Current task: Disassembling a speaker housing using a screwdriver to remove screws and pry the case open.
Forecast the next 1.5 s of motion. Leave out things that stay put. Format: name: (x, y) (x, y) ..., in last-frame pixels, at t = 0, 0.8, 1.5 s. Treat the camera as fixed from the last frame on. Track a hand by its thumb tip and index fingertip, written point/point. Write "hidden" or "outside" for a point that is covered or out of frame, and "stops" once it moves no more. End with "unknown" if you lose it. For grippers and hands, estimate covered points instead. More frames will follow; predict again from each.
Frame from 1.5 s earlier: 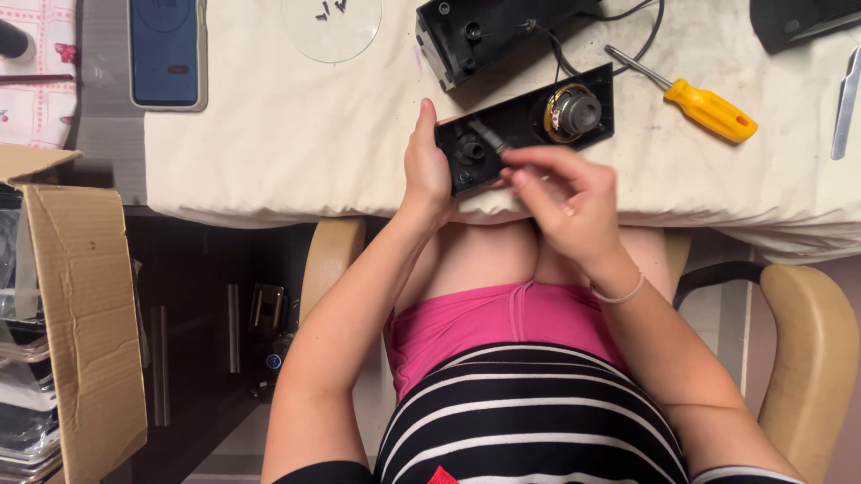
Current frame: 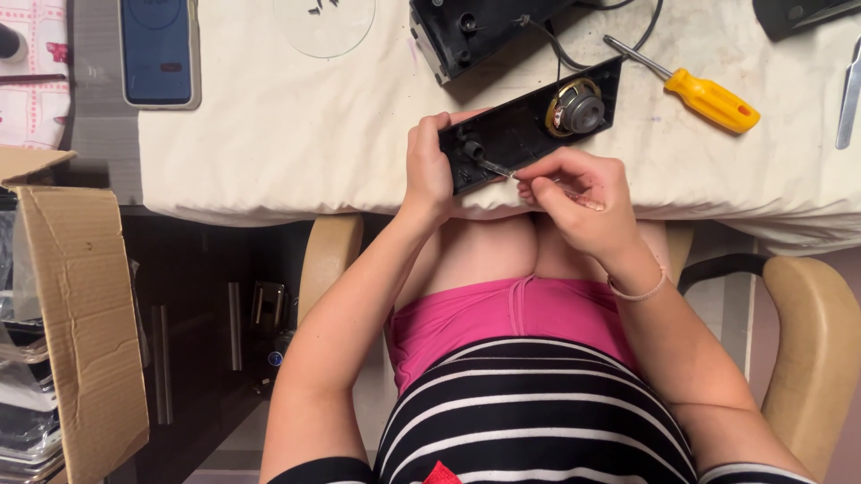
small brush with clear handle: (522, 179) (566, 153) (506, 173)
left hand: (446, 109)/(491, 111) (437, 93)/(491, 103) (449, 88)/(500, 105)
right hand: (539, 174)/(527, 166) (565, 154)/(558, 133) (503, 169)/(494, 159)

